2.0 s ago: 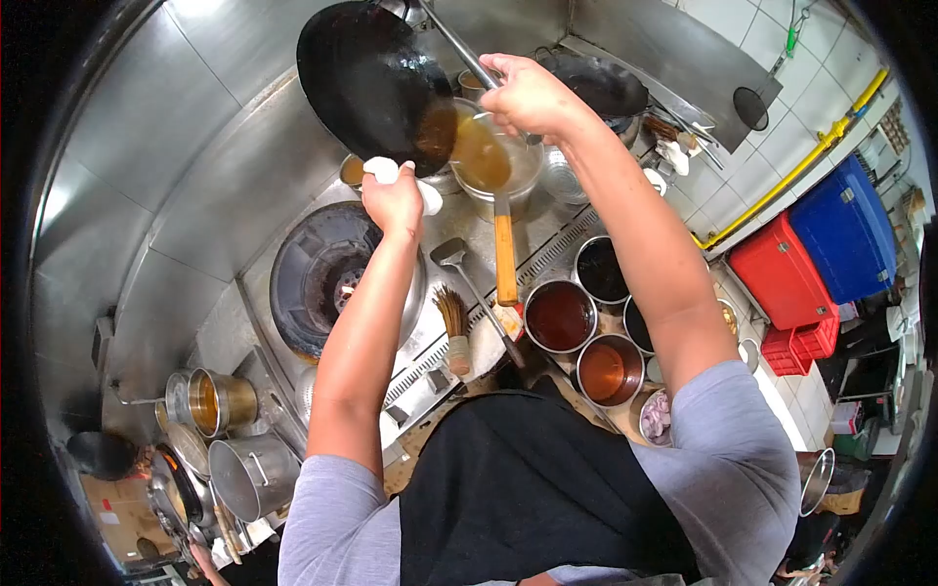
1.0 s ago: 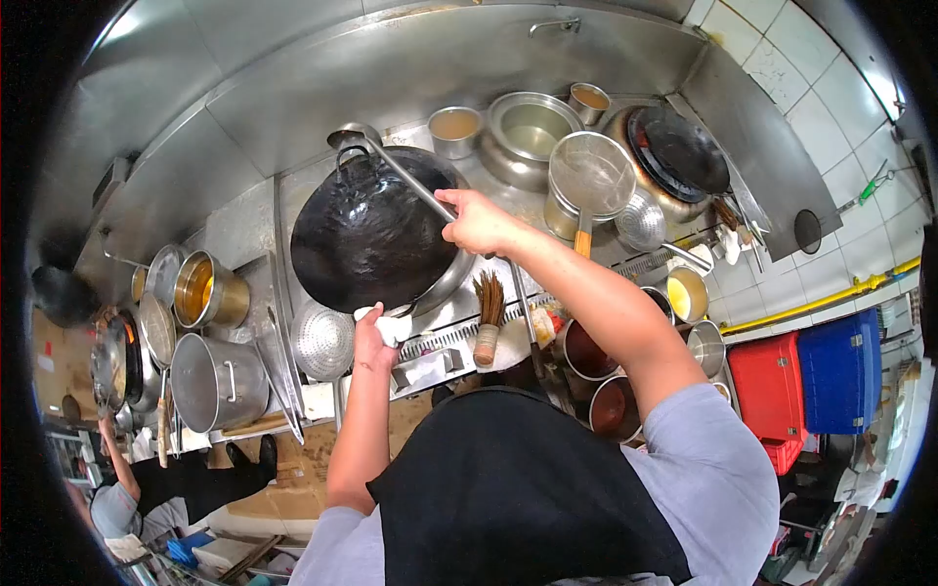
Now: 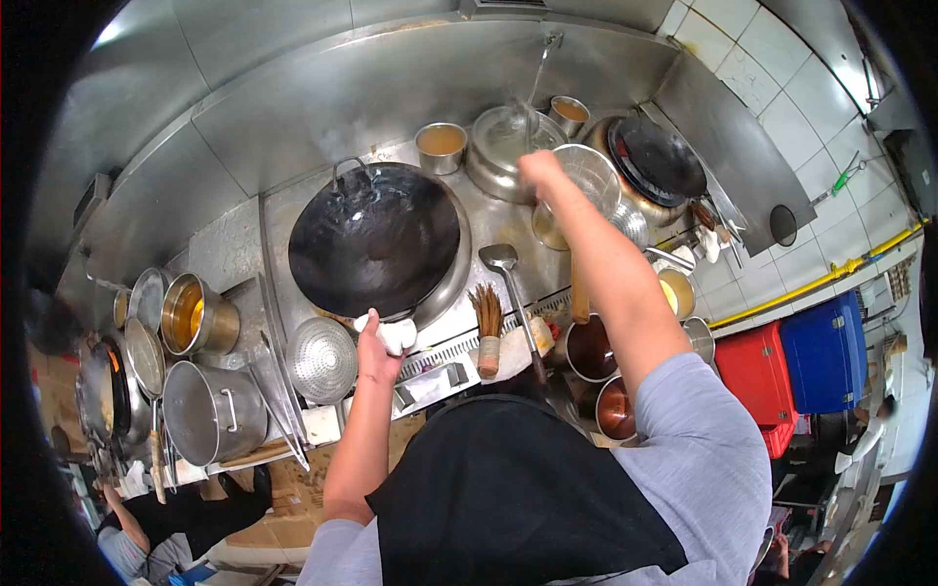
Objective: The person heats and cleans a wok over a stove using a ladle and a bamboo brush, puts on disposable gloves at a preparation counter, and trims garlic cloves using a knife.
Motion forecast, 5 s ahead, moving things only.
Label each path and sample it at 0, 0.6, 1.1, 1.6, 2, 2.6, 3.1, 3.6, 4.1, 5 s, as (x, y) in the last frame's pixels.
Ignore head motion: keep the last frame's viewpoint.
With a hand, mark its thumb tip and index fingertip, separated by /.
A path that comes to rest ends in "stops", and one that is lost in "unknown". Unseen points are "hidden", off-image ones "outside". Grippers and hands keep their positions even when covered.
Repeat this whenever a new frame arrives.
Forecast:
long steel ladle: (529, 141) (505, 231) (422, 322) (545, 155) (559, 182) (547, 211) (535, 135) (547, 146) (512, 102) (510, 116)
white cloth: (393, 334) (429, 373) (423, 386) stops
left hand: (374, 309)/(387, 312) (438, 392)/(421, 369) (402, 399)/(398, 388) (383, 423)/(373, 407) (387, 341)/(381, 328) (386, 246)/(387, 246) (339, 261)/(339, 271) (340, 262)/(339, 275) (334, 296)/(344, 298) (326, 316)/(335, 306)
right hand: (522, 161)/(520, 158) (590, 277)/(552, 263) (494, 342)/(481, 345) (538, 184)/(543, 182) (605, 200)/(587, 198) (596, 263)/(570, 227) (545, 118)/(549, 119) (544, 140)/(544, 139) (534, 129)/(532, 126) (520, 155)/(520, 137)

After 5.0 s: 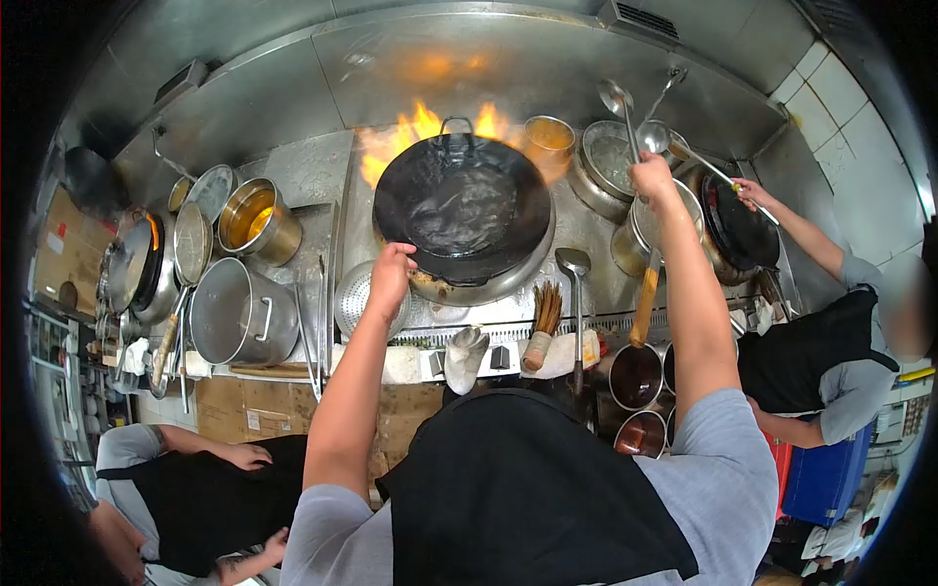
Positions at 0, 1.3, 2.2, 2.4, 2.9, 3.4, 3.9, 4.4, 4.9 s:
long steel ladle: (630, 132) (592, 207) (584, 220) (500, 200) (258, 245) (228, 243) (309, 240) (643, 299) (703, 285)
left hand: (401, 259)/(413, 253) (435, 321)/(438, 314) (436, 325)/(441, 318) (432, 329)/(434, 322) (383, 344)/(383, 338) (370, 353)/(370, 346) (418, 346)/(422, 337) (498, 342)/(502, 339) (499, 336)/(502, 332)
right hand: (630, 171)/(632, 155) (569, 288)/(588, 261) (555, 321)/(580, 282) (523, 335)/(530, 277) (298, 288)/(285, 254) (248, 229)/(251, 232) (384, 242)/(364, 250) (703, 378)/(680, 356) (712, 331)/(708, 311)

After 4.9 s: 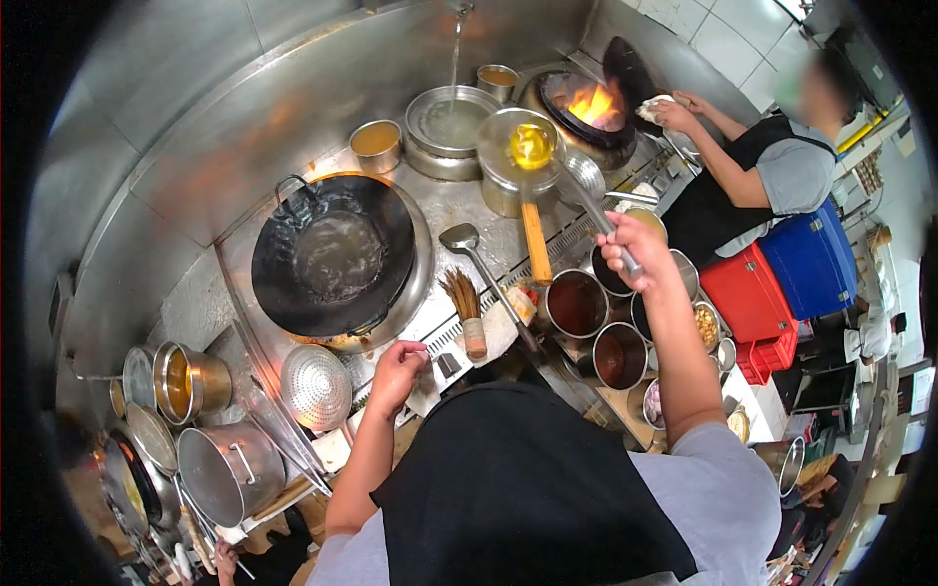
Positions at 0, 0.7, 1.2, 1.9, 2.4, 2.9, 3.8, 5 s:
long steel ladle: (579, 195) (481, 127) (471, 143) (475, 305) (470, 321) (392, 262) (477, 252) (473, 252)
white cloth: (424, 391) (424, 391) (424, 391) (424, 391) (424, 391) (424, 391) (368, 366) (368, 348)
left hand: (424, 356)/(426, 349) (390, 389)/(390, 379) (388, 405)/(387, 399) (390, 360)/(352, 329) (387, 320)/(360, 305) (380, 338)/(367, 326) (347, 363)/(369, 350) (336, 348)/(353, 333)
right hand: (612, 232)/(598, 215) (483, 153)/(482, 142) (521, 145)/(510, 147) (605, 334)/(543, 323) (608, 370)/(547, 343) (442, 354)/(430, 317) (511, 331)/(506, 296) (406, 336)/(407, 306)

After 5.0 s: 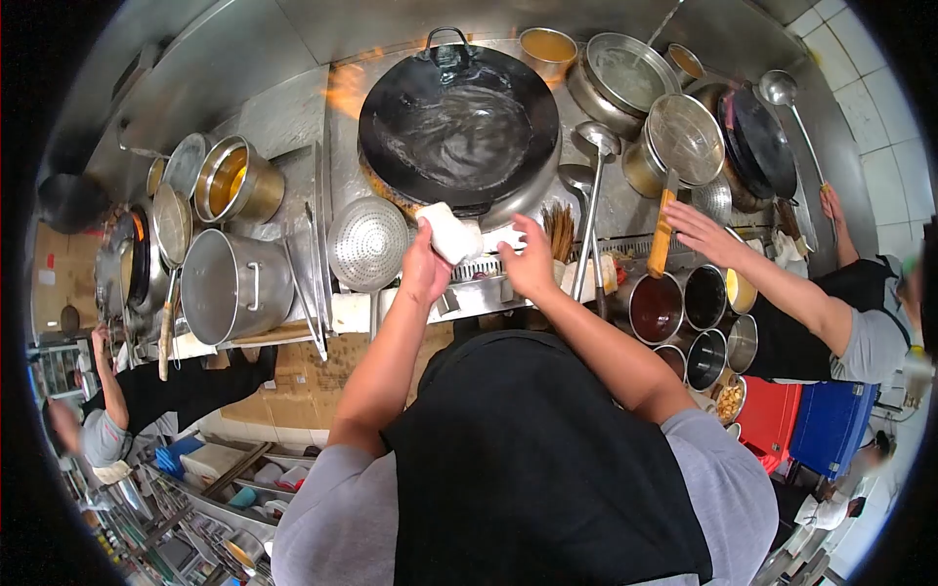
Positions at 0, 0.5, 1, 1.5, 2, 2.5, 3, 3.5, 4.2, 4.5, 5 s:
black wok: (459, 127) (457, 125) (451, 130) (445, 133) (446, 132) (480, 106) (447, 148) (453, 129) (455, 130) (454, 127) (453, 123)
white cloth: (450, 234) (456, 219) (445, 228) (405, 237) (391, 236) (398, 219) (427, 251) (456, 225) stops
bamboo brush: (558, 242) (553, 248) (566, 251) (578, 264) (610, 161) (437, 181) outside (473, 173) (518, 87) (425, 124) (428, 166)
left hand: (421, 218)/(445, 212) (449, 191)/(456, 195) (445, 206)/(443, 205) (406, 216)/(405, 213) (396, 216)/(396, 220) (422, 232)/(404, 216) (426, 231)/(422, 227) (445, 206)/(454, 202) (455, 208)/(457, 204) stops
right hand: (499, 244)/(515, 216) (546, 266)/(569, 247) (570, 300)/(582, 273) (597, 284)/(578, 273) (608, 203)/(619, 185) (454, 240)/(463, 188) outside (492, 191)/(478, 176) (531, 98)/(531, 91) (447, 153)/(444, 135) (468, 161)/(453, 151)

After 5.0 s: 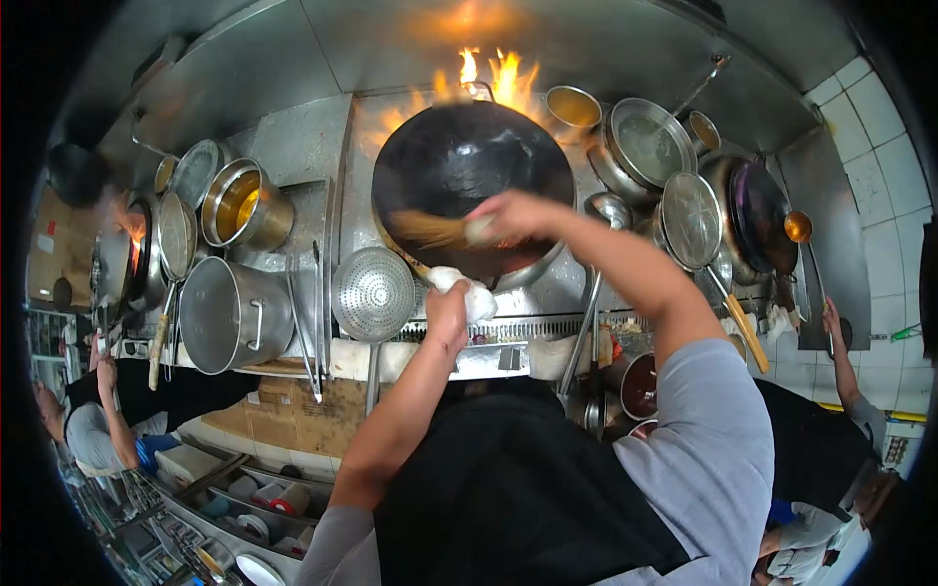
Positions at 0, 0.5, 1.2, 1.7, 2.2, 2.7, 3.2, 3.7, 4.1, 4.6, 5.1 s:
white cloth: (469, 294) (472, 297) (468, 327) (479, 345) (479, 345) (479, 345) (479, 345) (479, 345) hidden hidden hidden
bamboo brush: (443, 230) (454, 254) (569, 172) (555, 309) (557, 325) (557, 325) (557, 325) (557, 325) hidden hidden hidden
left hand: (467, 283)/(464, 276) (468, 278)/(472, 278) (473, 317)/(468, 303) (488, 374)/(481, 343) (522, 403)/(528, 382) (534, 409)/(539, 389) (522, 450)/(528, 433) (460, 481)/(464, 469) (511, 480)/(517, 468) outside outside
right hand: (485, 234)/(470, 220) (491, 273)/(477, 253) (588, 209)/(583, 196) (542, 348)/(565, 330) (523, 429)/(540, 413) (510, 486)/(524, 479) (476, 552)/(481, 533) outside outside outside outside

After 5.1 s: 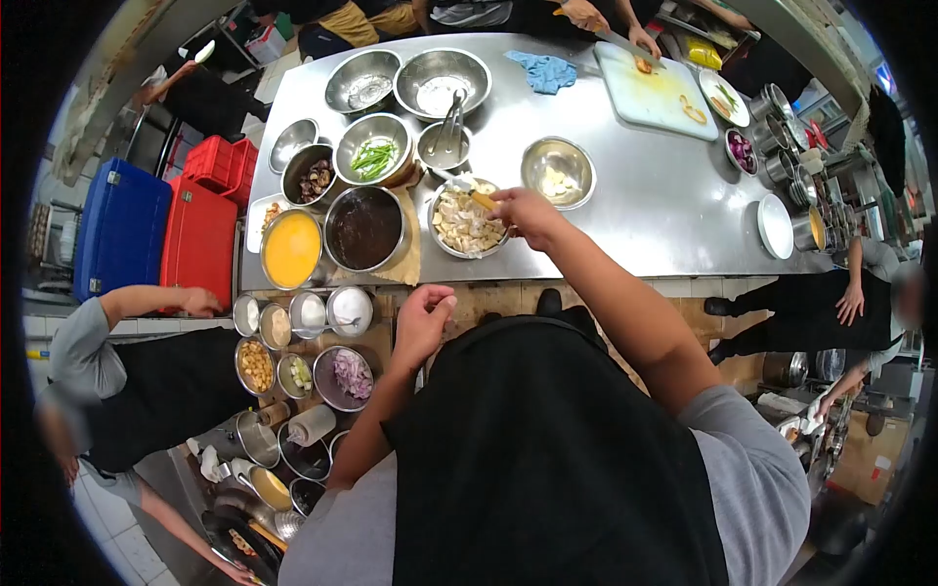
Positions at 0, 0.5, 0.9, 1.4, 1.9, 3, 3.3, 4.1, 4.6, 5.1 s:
small yellow-handled knife: (472, 193) (554, 197) (585, 220) (589, 214) (575, 214) (501, 204) (476, 201) (551, 228) hidden hidden
left hand: (451, 299)/(450, 294) (438, 222)/(435, 211) (472, 227)/(470, 223) (467, 234)/(460, 225) (469, 230)/(463, 223) (456, 241)/(453, 232) (445, 239)/(445, 230) (513, 336)/(540, 326) (727, 314)/(734, 305) (781, 311)/(780, 308)
right hand: (495, 214)/(493, 200) (550, 229)/(551, 237) (584, 250)/(580, 260) (586, 246)/(580, 258) (575, 245)/(564, 256) (517, 218)/(518, 212) (502, 219)/(498, 205) (620, 326)/(617, 312) (709, 392)/(713, 380) (818, 345)/(808, 327)

